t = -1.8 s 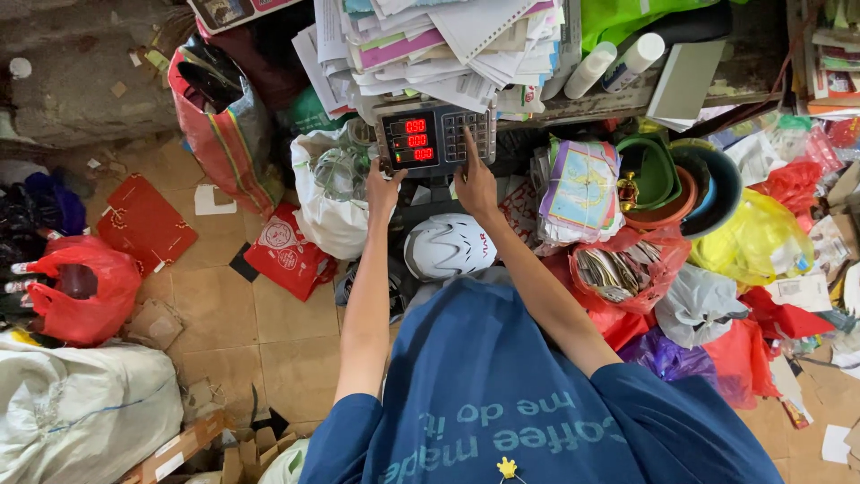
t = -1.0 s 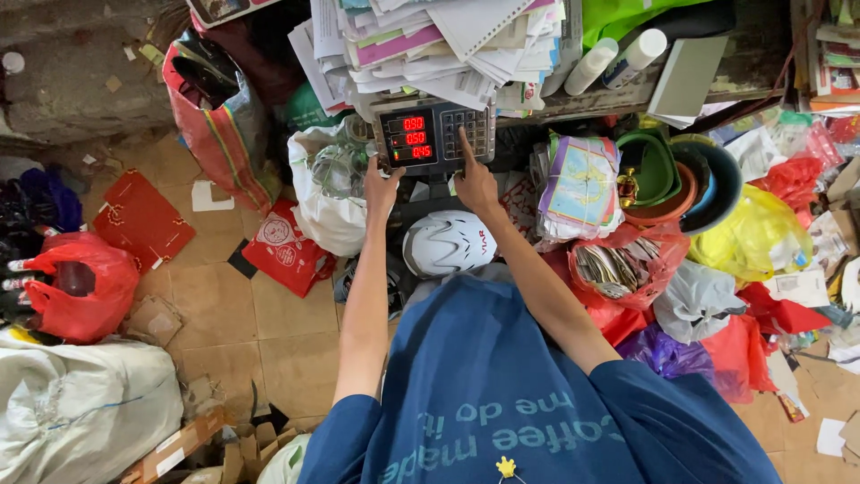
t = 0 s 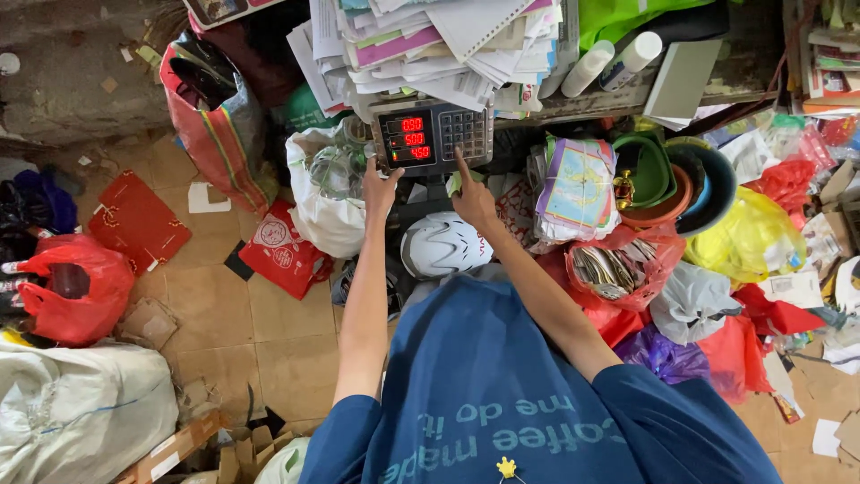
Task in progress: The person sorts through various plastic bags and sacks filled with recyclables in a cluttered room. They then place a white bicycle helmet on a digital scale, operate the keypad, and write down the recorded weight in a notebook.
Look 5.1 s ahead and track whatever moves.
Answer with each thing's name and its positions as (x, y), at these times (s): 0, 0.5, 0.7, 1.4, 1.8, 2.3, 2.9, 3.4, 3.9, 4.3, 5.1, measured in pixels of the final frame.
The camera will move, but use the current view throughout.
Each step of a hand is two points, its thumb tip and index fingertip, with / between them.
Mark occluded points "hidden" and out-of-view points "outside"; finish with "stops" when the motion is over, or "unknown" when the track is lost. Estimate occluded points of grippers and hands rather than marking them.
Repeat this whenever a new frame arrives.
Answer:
grey-covered notebook: (681, 79) (681, 79) (681, 79) (681, 79) (687, 93) (658, 130) (514, 213) (444, 231) (422, 253) (434, 269) (400, 320)
blue pen: hidden hidden hidden hidden hidden hidden hidden (443, 238) (416, 258) (422, 270) (420, 243)
left hand: (402, 169)/(383, 158) (402, 169)/(378, 156) (402, 169)/(380, 157) (449, 197)/(426, 191) (516, 218)/(492, 197) (513, 214)/(507, 207) (484, 214)/(481, 206) (409, 231)/(435, 228) (422, 243)/(440, 246) (426, 246)/(444, 241) (381, 276)/(412, 262)
right hand: (457, 195)/(460, 146) (455, 185)/(461, 135) (458, 185)/(471, 134) (550, 198)/(565, 188) (677, 127)/(658, 129) (629, 167)/(629, 173) (526, 244)/(542, 219) (457, 280)/(455, 264) (423, 269)/(423, 255) (431, 272)/(416, 259) (413, 244)/(413, 238)

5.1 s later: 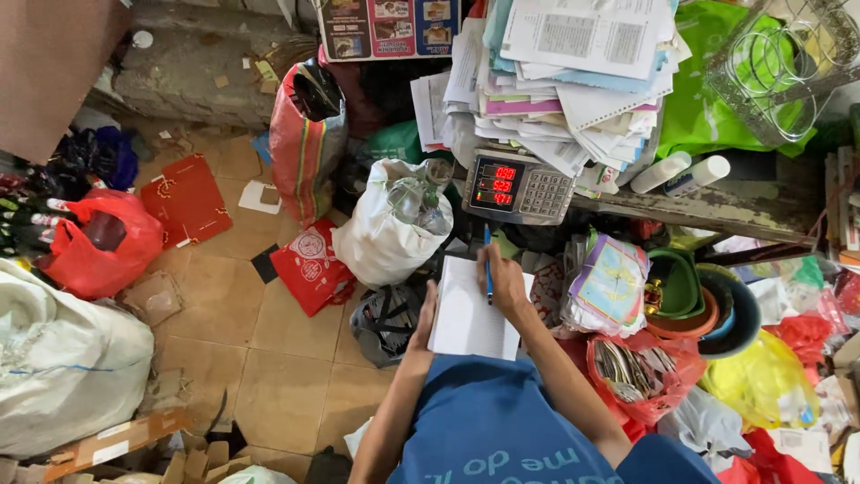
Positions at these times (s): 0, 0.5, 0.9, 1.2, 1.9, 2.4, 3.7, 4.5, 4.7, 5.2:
grey-covered notebook: (478, 309) (506, 310) (560, 298) (591, 295) (638, 305) (654, 323) (634, 326) (635, 324) stops
blue pen: (488, 262) (533, 274) (580, 311) (607, 310) (679, 346) (701, 358) (673, 365) (679, 363) stops
left hand: (435, 287)/(465, 285) (492, 317)/(494, 297) (524, 315)/(520, 291) (549, 312)/(541, 280) (579, 325)/(570, 294) (604, 341)/(587, 301) (572, 338)/(572, 309) (574, 337)/(573, 309) stops
right hand: (481, 262)/(483, 256) (526, 259)/(531, 241) (597, 312)/(567, 275) (577, 291)/(583, 297) (607, 312)/(626, 320) (623, 321)/(644, 329) (590, 317)/(615, 332) (596, 317)/(621, 332) stops

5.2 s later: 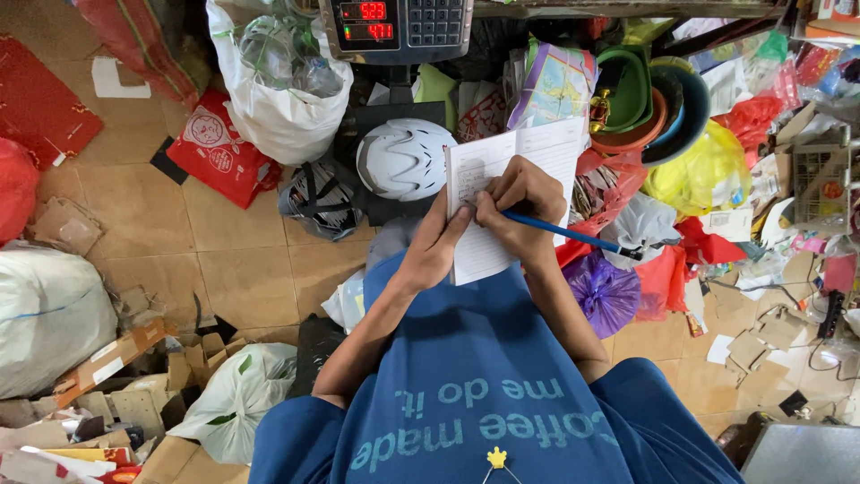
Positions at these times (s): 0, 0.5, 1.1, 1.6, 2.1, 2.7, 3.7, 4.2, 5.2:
grey-covered notebook: (516, 196) (517, 196) (516, 195) (515, 197) (507, 200) (497, 204) stops
blue pen: (566, 234) (574, 230) (565, 235) (585, 207) (605, 228) (564, 244) (564, 243) (563, 237) (577, 248)
left hand: (467, 211)/(467, 174) (468, 212)/(470, 174) (466, 212)/(467, 174) (490, 221)/(482, 183) (481, 225)/(469, 174) (477, 228)/(476, 194) (480, 230)/(480, 189) (479, 230)/(479, 189) (474, 230)/(468, 194)
right hand: (480, 190)/(506, 207) (490, 188)/(516, 209) (483, 187)/(507, 207) (498, 191)/(525, 204) (520, 187)/(541, 206) (475, 206)/(504, 216) (479, 202)/(508, 215) (480, 198)/(507, 213) (502, 203)/(528, 220)

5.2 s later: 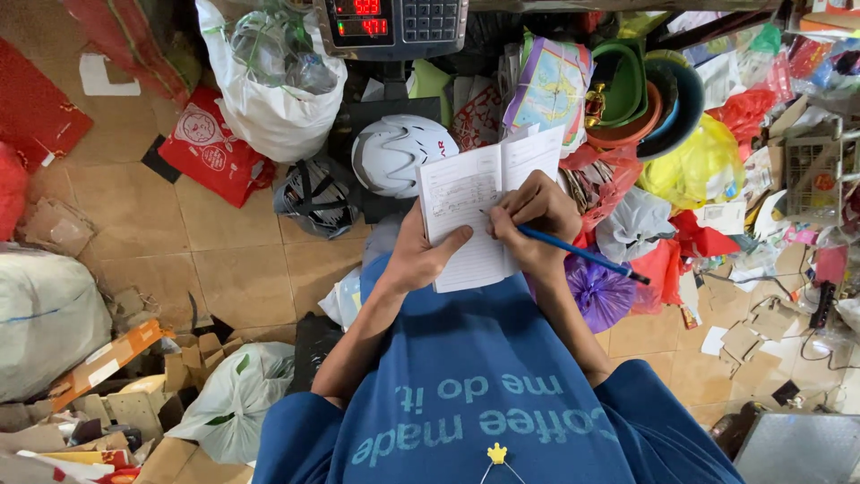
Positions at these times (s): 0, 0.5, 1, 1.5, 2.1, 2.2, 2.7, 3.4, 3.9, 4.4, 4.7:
grey-covered notebook: (493, 208) (476, 209) (472, 205) (461, 204) (463, 212) (463, 215) (463, 207) (460, 203) (466, 203) stops
blue pen: (571, 250) (559, 246) (544, 247) (538, 248) (546, 260) (546, 264) (555, 249) (554, 241) (560, 240) (564, 236) (567, 234)
left hand: (469, 232)/(463, 196) (467, 227)/(454, 191) (459, 222)/(447, 189) (448, 223)/(437, 191) (452, 242)/(446, 213) (453, 242)/(446, 214) (453, 237)/(445, 209) (450, 226)/(441, 198) (457, 227)/(447, 197) (461, 230)/(454, 201) (464, 231)/(455, 202)
right hand: (496, 205)/(523, 223) (485, 203)/(508, 217) (470, 203)/(496, 216) (453, 203)/(484, 216) (467, 215)/(492, 231) (467, 214)/(492, 231) (473, 211)/(499, 227) (468, 199)/(497, 216) (473, 197)/(502, 214) (478, 200)/(508, 218) (482, 200)/(513, 217)

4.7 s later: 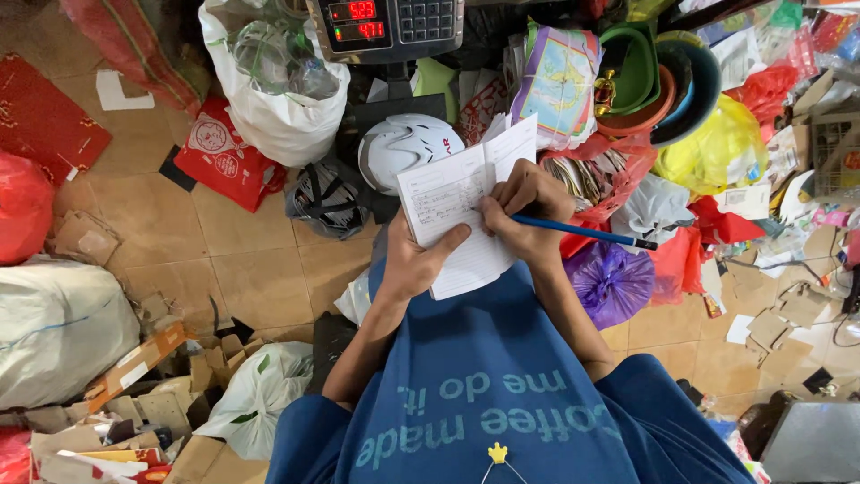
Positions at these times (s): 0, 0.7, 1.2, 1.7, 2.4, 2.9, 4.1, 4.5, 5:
grey-covered notebook: (473, 206) (478, 208) (473, 209) (476, 211) (473, 203) (440, 214) (384, 221) (392, 214) (439, 213)
blue pen: (572, 230) (585, 241) (574, 244) (579, 245) (579, 203) (532, 180) (372, 213) (378, 209) (430, 203)
left hand: (468, 230)/(458, 201) (468, 231)/(458, 198) (463, 231)/(452, 199) (465, 233)/(457, 202) (460, 218)/(450, 184) (420, 239)/(419, 206) (363, 209)/(390, 199) (362, 196)/(386, 186) (427, 178)/(439, 165)
right hand: (484, 198)/(516, 214) (500, 198)/(530, 217) (493, 194)/(521, 216) (502, 197)/(527, 220) (532, 174)/(526, 190) (468, 177)/(497, 154) (380, 175)/(366, 159) (385, 195)/(363, 177) (464, 194)/(479, 161)

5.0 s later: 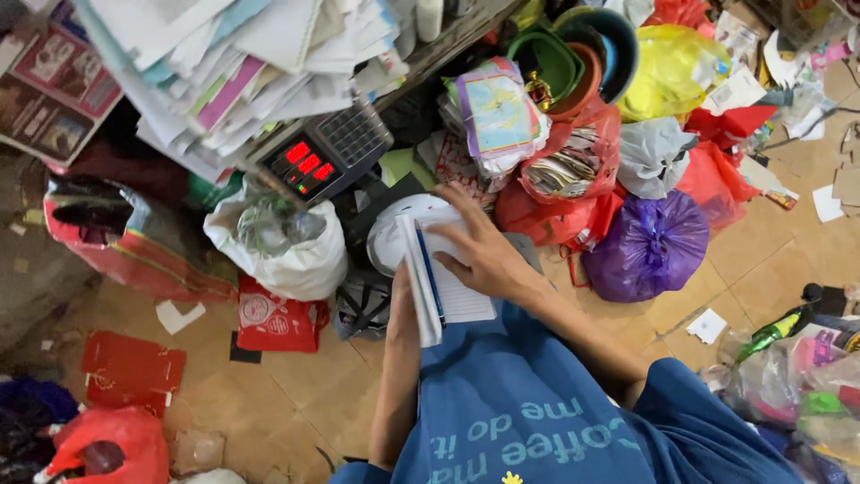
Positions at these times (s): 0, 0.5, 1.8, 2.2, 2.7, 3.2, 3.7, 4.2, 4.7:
white bicycle helmet: (400, 229) (400, 229) (400, 229) (399, 242) (370, 287) (376, 316) (413, 333) (512, 268) (553, 255)
grey-covered notebook: (443, 276) (520, 162) outside outside outside outside outside hidden hidden
left hand: (414, 256)/(421, 239) (509, 149)/(493, 139) (466, 266)/(448, 266) (425, 254)/(406, 257) (393, 294)/(371, 298) (394, 341)/(401, 326) (415, 347)/(421, 330) (491, 295)/(488, 302) (492, 269)/(509, 264)
right hand: (438, 258)/(432, 228) (544, 190)/(554, 160) (476, 167)/(473, 162) (433, 216)/(435, 210) (391, 273)/(399, 262) (393, 329)/(396, 316) (420, 324)/(420, 311) (526, 305)/(520, 273) (556, 281)/(562, 255)

